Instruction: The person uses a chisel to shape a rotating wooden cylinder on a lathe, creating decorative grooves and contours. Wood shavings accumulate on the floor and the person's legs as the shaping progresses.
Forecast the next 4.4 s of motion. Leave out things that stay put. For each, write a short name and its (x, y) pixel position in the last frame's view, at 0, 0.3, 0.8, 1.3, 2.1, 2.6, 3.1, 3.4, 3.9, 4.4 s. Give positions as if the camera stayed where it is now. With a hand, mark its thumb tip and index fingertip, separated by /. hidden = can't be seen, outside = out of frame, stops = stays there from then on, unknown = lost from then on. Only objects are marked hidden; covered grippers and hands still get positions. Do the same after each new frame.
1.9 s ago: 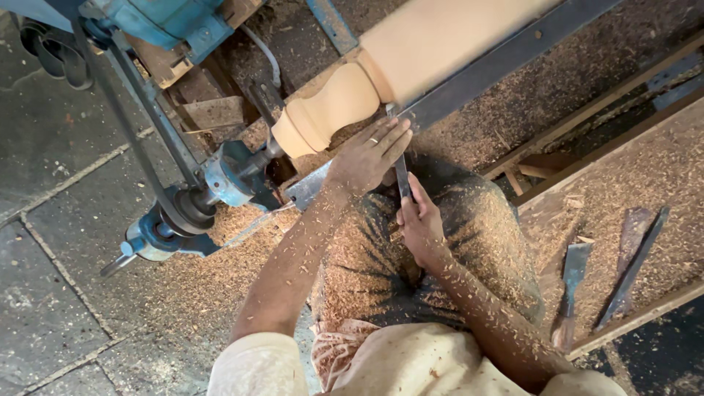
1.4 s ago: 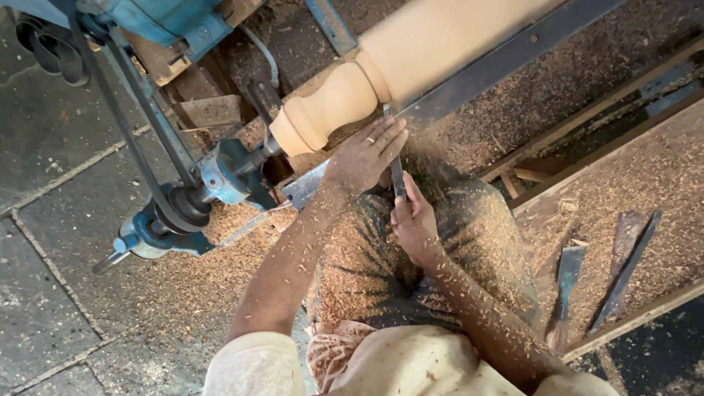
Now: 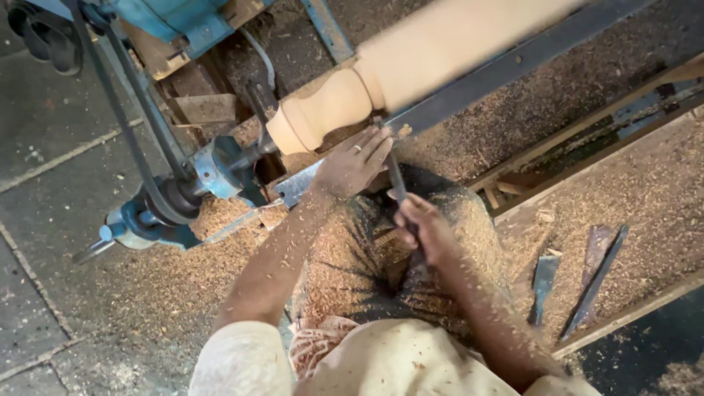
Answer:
narrow steel chisel: (398, 185) (413, 180) (409, 184) (390, 190) (374, 193) (369, 192) (377, 190) (381, 187) (396, 182) (411, 184)
left hand: (389, 169)/(390, 138) (384, 166)/(392, 135) (384, 162)/(390, 134) (383, 157)/(384, 134) (383, 151)/(384, 129) (383, 148)/(384, 130) (384, 157)/(385, 137) (379, 157)/(378, 135) (382, 166)/(384, 135) (387, 180)/(393, 142)
right hand: (402, 206)/(389, 200) (419, 197)/(418, 174) (409, 196)/(409, 172) (390, 203)/(398, 179) (369, 198)/(380, 174) (360, 198)/(377, 176) (369, 200)/(381, 176) (378, 202)/(385, 180) (396, 199)/(395, 177) (413, 203)/(413, 184)

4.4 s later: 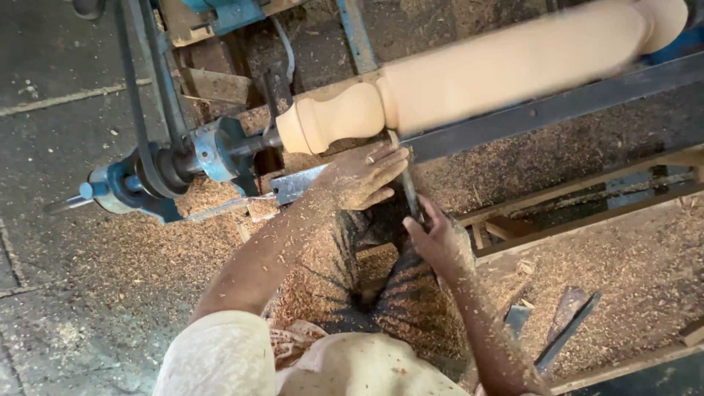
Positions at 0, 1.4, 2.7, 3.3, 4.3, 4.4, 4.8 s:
narrow steel chisel: (412, 201) (433, 178) (406, 197) (384, 205) (410, 190) (413, 188) (432, 180)
left hand: (391, 192)/(405, 157) (390, 190)/(409, 151) (397, 185)/(398, 158) (395, 178)/(389, 157) (392, 180)/(401, 148) stops
right hand: (410, 221)/(414, 202) (443, 178)/(438, 161) (409, 211)/(415, 194) (380, 217)/(396, 199) (411, 207)/(415, 186) (417, 202)/(420, 181) (436, 197)/(436, 175)

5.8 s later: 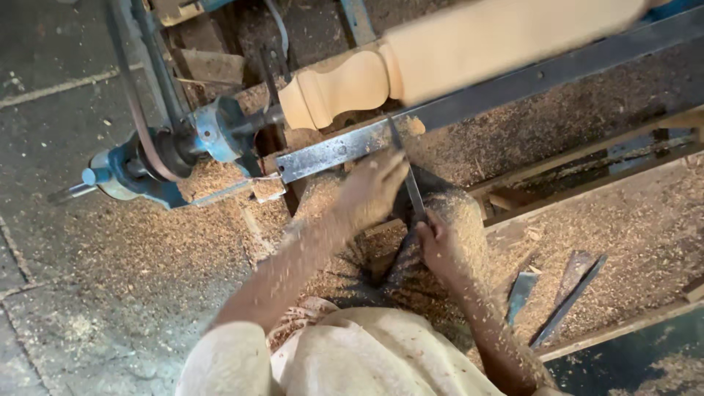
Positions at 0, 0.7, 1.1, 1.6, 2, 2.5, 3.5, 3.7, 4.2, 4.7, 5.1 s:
narrow steel chisel: (412, 189) (413, 178) (414, 177) (413, 178) (417, 176) (443, 215) (444, 162) (444, 156) (442, 161) (430, 177) (419, 191)
left hand: (389, 177)/(408, 160) (396, 156)/(412, 132) (397, 152)/(409, 127) (394, 150)/(410, 126) (396, 144)/(411, 121) (444, 210)/(435, 206) (404, 170)/(425, 136) (405, 170)/(425, 136) (405, 172)/(422, 135) (414, 172)/(416, 137) (412, 167)/(409, 145)
right hand: (420, 226)/(417, 217) (423, 217)/(423, 192) (421, 212)/(425, 186) (420, 209)/(421, 185) (422, 207)/(423, 183) (463, 230)/(465, 219) (465, 176)/(454, 158) (467, 173)/(456, 157) (461, 178)/(452, 157) (441, 191)/(441, 167) (423, 208)/(426, 184)

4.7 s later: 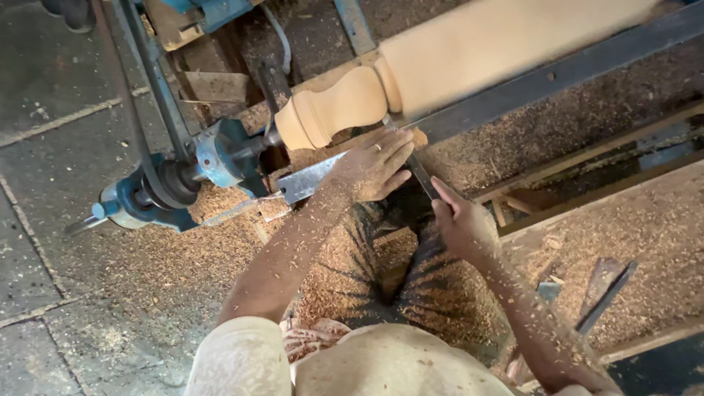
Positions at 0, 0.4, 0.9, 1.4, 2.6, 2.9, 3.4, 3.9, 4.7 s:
narrow steel chisel: (425, 180) (414, 195) (387, 203) (356, 196) (389, 196) (402, 190) (517, 280) (500, 268) (500, 268)
wide chisel with wooden handle: (547, 294) (547, 294) (547, 294) (547, 294) (547, 294) (547, 294) (547, 294) (542, 336) (428, 157)
left hand: (408, 176)/(409, 140) (406, 172)/(402, 148) (404, 172)/(399, 156) (400, 153)/(403, 143) (402, 170)/(403, 143) (399, 174)/(403, 143) (365, 90)/(350, 57) (375, 101)/(358, 62) (368, 175)/(387, 146)
right hand: (436, 195)/(436, 169) (420, 213)/(423, 187) (380, 219)/(383, 214) (358, 198)/(349, 209) (392, 201)/(384, 210) (406, 199)/(399, 209) (510, 330)/(510, 317) (502, 324)/(510, 313) (443, 191)/(451, 183)

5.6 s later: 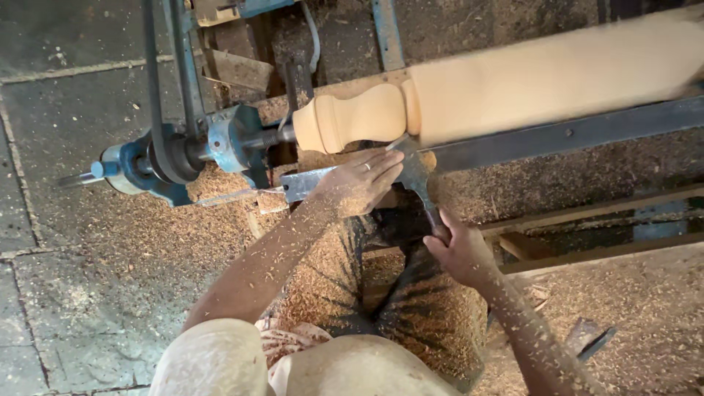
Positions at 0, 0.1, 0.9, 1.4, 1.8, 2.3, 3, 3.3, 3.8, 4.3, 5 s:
wide chisel with wooden handle: (424, 197) (422, 197) (388, 206) (372, 209) (359, 207) (348, 209) (398, 203) (379, 203) (351, 213) (425, 228) (567, 386)
left hand: (382, 189)/(397, 163) (385, 188)/(395, 163) (379, 185)/(380, 166) (376, 179)/(375, 164) (373, 172)/(368, 163) (373, 166)/(366, 164) (379, 186)/(385, 161) (379, 182)/(378, 161) (374, 173)/(371, 160) (358, 185)/(360, 169) (369, 132)/(368, 78)
right hand: (429, 241)/(444, 205) (425, 242)/(442, 209) (382, 247)/(409, 216) (360, 245)/(389, 214) (344, 239)/(375, 212) (329, 235)/(363, 212) (401, 250)/(423, 207) (373, 251)/(402, 214) (343, 248)/(377, 218) (414, 277)/(438, 239) (475, 342)/(489, 342)

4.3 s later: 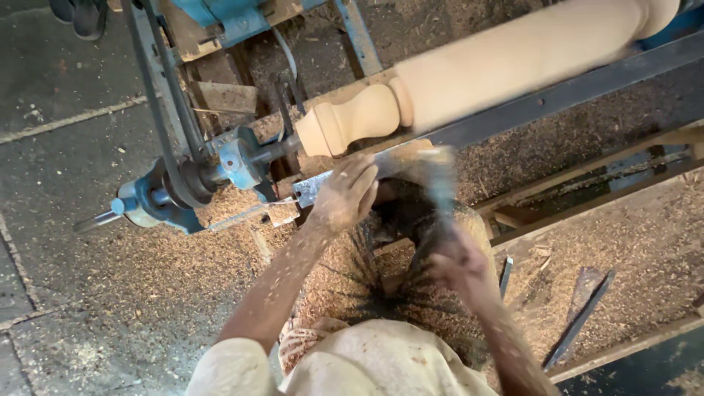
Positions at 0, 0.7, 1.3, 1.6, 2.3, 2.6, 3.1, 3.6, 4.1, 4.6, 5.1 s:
narrow steel chisel: (504, 280) (504, 280) (551, 349) (532, 305) stops
wide chisel with wooden handle: (443, 207) (597, 324) stops
long dark flat steel chisel: (579, 320) (579, 320) (579, 320) (570, 309) (559, 277) (435, 234) (425, 227) (426, 225) (425, 228) (428, 226) (419, 228)
left hand: (373, 181)/(371, 167) (370, 135)/(362, 87) (454, 153)/(458, 108) (405, 161)/(404, 118) (367, 143)/(356, 104) (393, 200)/(408, 171) (402, 201)/(422, 181) (400, 197)/(417, 177) stops
right hand: (437, 259)/(450, 220) (500, 316)/(512, 314) (510, 365)/(510, 358) (556, 315)/(556, 317) (535, 310)/(527, 312) (431, 270)/(425, 269) (421, 266)/(419, 240) (427, 261)/(427, 235) (433, 261)/(432, 234) (437, 257)/(437, 231) (419, 265)/(422, 238)

